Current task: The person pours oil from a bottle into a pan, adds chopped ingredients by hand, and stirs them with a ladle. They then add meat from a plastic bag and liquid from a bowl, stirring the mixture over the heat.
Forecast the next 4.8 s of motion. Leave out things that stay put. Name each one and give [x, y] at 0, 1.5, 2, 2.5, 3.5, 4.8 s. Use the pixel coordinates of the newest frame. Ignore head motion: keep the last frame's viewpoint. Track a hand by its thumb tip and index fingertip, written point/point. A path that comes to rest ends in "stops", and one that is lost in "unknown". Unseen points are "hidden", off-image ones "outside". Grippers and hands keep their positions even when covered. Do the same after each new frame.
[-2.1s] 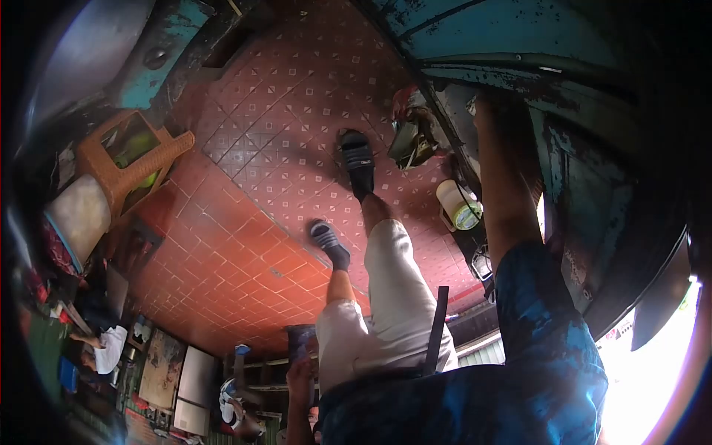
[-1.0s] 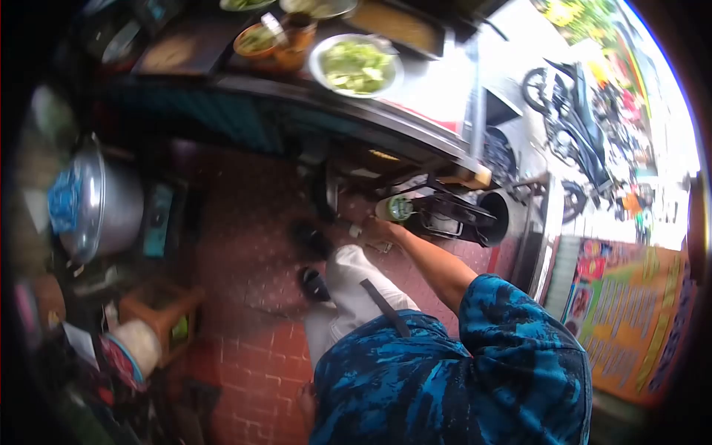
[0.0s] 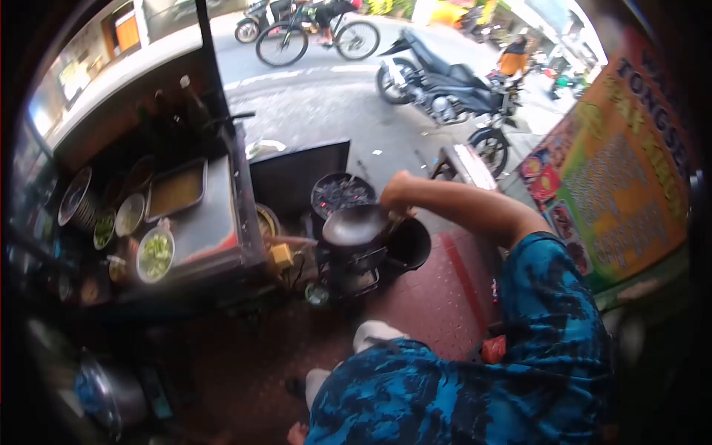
metal wok with pale handle: [357, 226] [344, 190] stops
clear glass bottle of yellow oil: [196, 108] [196, 108] [196, 108] [191, 107] [318, 95] [388, 137]
left hand: [299, 414]/[299, 412] [308, 388]/[309, 388] [303, 386]/[305, 385] [254, 373]/[256, 370] [260, 364]/[261, 362] [304, 369]/[305, 367]
right hand: [417, 214]/[405, 210] [350, 178]/[350, 174] [256, 167]/[258, 149] [194, 131]/[206, 105] [324, 97]/[328, 77] [398, 147]/[395, 135]

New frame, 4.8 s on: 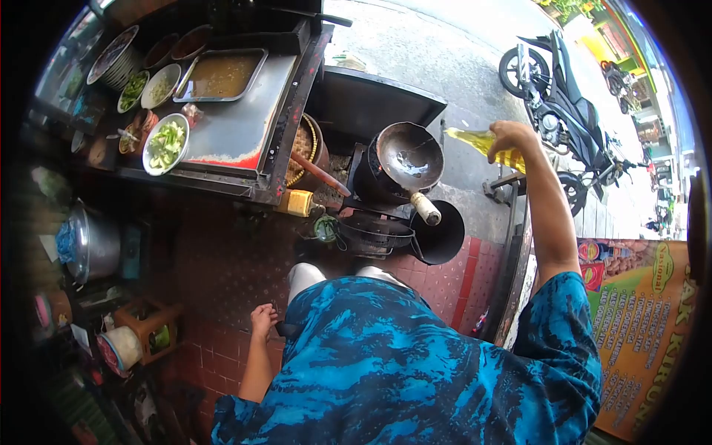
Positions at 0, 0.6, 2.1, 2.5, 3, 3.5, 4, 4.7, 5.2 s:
clear glass bottle of yellow oil: [493, 147] [504, 172] [517, 190] [500, 193] [391, 53] outside outside outside outside
left hand: [269, 307]/[272, 305] [267, 305]/[270, 303] [289, 320]/[291, 320] [286, 325]/[288, 323] [262, 293]/[264, 293] [236, 285]/[240, 284] [233, 280]/[236, 279] stops
right hand: [495, 164]/[499, 144] [505, 186]/[510, 164] [509, 192]/[506, 170] [509, 186]/[491, 170] [388, 60]/[397, 28] outside [264, 7]/outside [162, 94]/[162, 93] [155, 84]/[153, 83]

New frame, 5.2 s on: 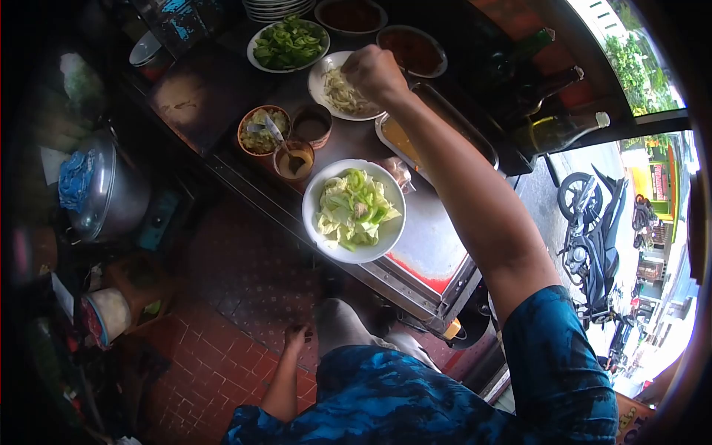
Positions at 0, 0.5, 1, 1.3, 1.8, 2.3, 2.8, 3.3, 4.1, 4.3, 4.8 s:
handful of sliced onion: [352, 73] [460, 198] [506, 274] [494, 279] stops
white bowl of chopped cabbage: [354, 210] [354, 210] [354, 210] [354, 210] [354, 210] [358, 213] [437, 254] stops
small orange bowl of yellow paste: [265, 130] [265, 130] [265, 130] [265, 130] [265, 130] [265, 130] [265, 130] [264, 131] [291, 285] [412, 336] [508, 324]
small metal spoon: [258, 128] [258, 128] hidden hidden hidden hidden hidden hidden [301, 313] [424, 365] [544, 358]
left hand: [307, 325]/[308, 325] [310, 330]/[313, 329] [324, 357]/[325, 354] [340, 381]/[339, 379] [348, 339]/[347, 333] [331, 243]/[337, 234] [384, 275]/[389, 275] [281, 156]/[245, 109] [326, 307]/[266, 278] [429, 356]/[416, 328] [513, 340]/[523, 325]
right hand: [353, 75]/[347, 68] [567, 134]/[562, 117] [524, 289]/[522, 281] [536, 294]/[535, 290] [542, 306]/[547, 298] [519, 323]/[523, 314] [506, 325]/[511, 316] [504, 331]/[512, 320] [516, 342]/[521, 335] [524, 350]/[528, 342] [533, 362]/[537, 353]

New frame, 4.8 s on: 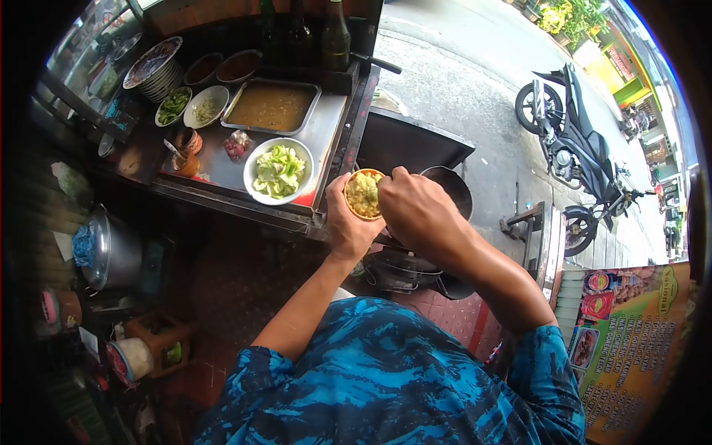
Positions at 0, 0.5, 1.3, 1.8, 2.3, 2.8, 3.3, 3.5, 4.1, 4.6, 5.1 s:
small orange bowl of yellow paste: [365, 194] [360, 180] [366, 190] [363, 205] [339, 247] [336, 246] [293, 225] [236, 208] [214, 170] stops
small metal spoon: [378, 187] [382, 158] [379, 207] [461, 189] [460, 186] [459, 178] [300, 220] [245, 199] hidden hidden hidden
left hand: [387, 210]/[350, 175] [380, 195]/[341, 163] [381, 205]/[348, 171] [381, 221]/[348, 185] [358, 262]/[321, 232] [358, 260]/[317, 232] [316, 236]/[273, 210] [259, 214]/[220, 200] [226, 167]/[199, 167] [231, 228]/[206, 240] [501, 357]/[512, 338]
right hand: [396, 210]/[395, 197] [404, 174]/[403, 174] [395, 221]/[393, 209] [477, 203]/[476, 197] [468, 202]/[469, 197] [471, 189]/[469, 185] [373, 210]/[363, 189] [459, 184]/[443, 162] [457, 309]/[463, 309] [439, 333]/[444, 331] [450, 292]/[451, 289]

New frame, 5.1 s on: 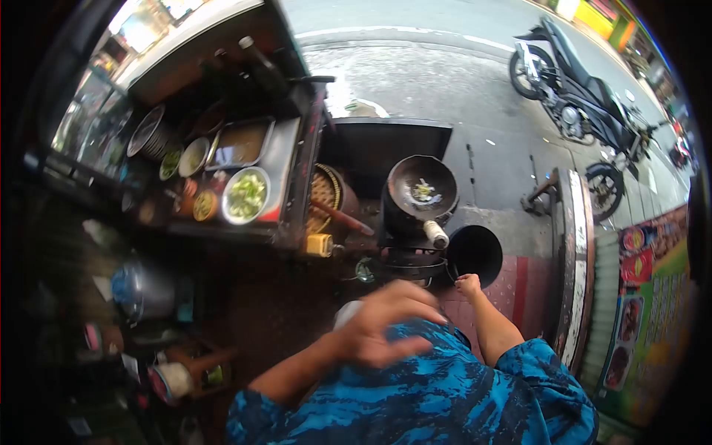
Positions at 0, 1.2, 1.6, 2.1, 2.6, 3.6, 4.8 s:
left hand: [416, 345]/[429, 321] outside/[583, 440] [428, 332]/[430, 316] [293, 325]/[292, 323] [279, 339]/[281, 337] [274, 328]/[279, 328] [277, 329]/[281, 328]
right hand: [456, 283]/[457, 280] [459, 319]/[459, 317] [433, 302]/[437, 300] [251, 152]/[252, 145] [204, 139]/[199, 137] [203, 118]/[206, 116] [199, 122]/[201, 120]

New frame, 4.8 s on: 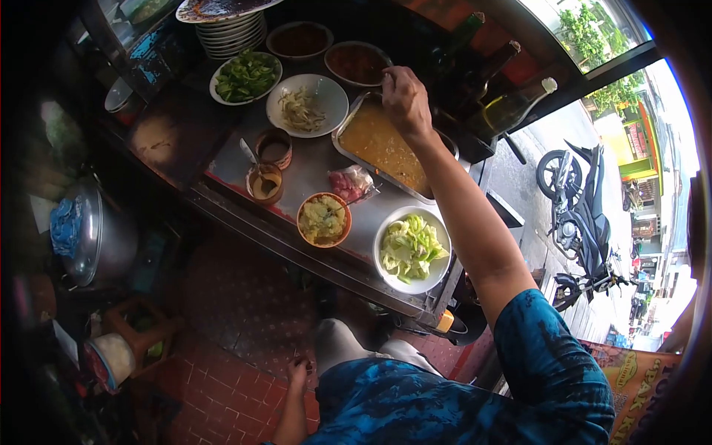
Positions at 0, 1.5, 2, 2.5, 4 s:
white bowl of chopped cabbage: [413, 249] [413, 249] [413, 249] [420, 252] [449, 267]
small plastic bag of meat: [350, 182] [350, 182] [350, 182] [350, 182] [376, 218]
left hand: [305, 360]/[307, 357] [378, 383]/[375, 383] [404, 338]/[400, 332] [395, 274]/[398, 262] [384, 237]/[387, 212]
right hand: [387, 75]/[385, 72] [479, 359]/[477, 365] [471, 358]/[469, 358] [464, 372]/[463, 372] [461, 375]/[459, 375]

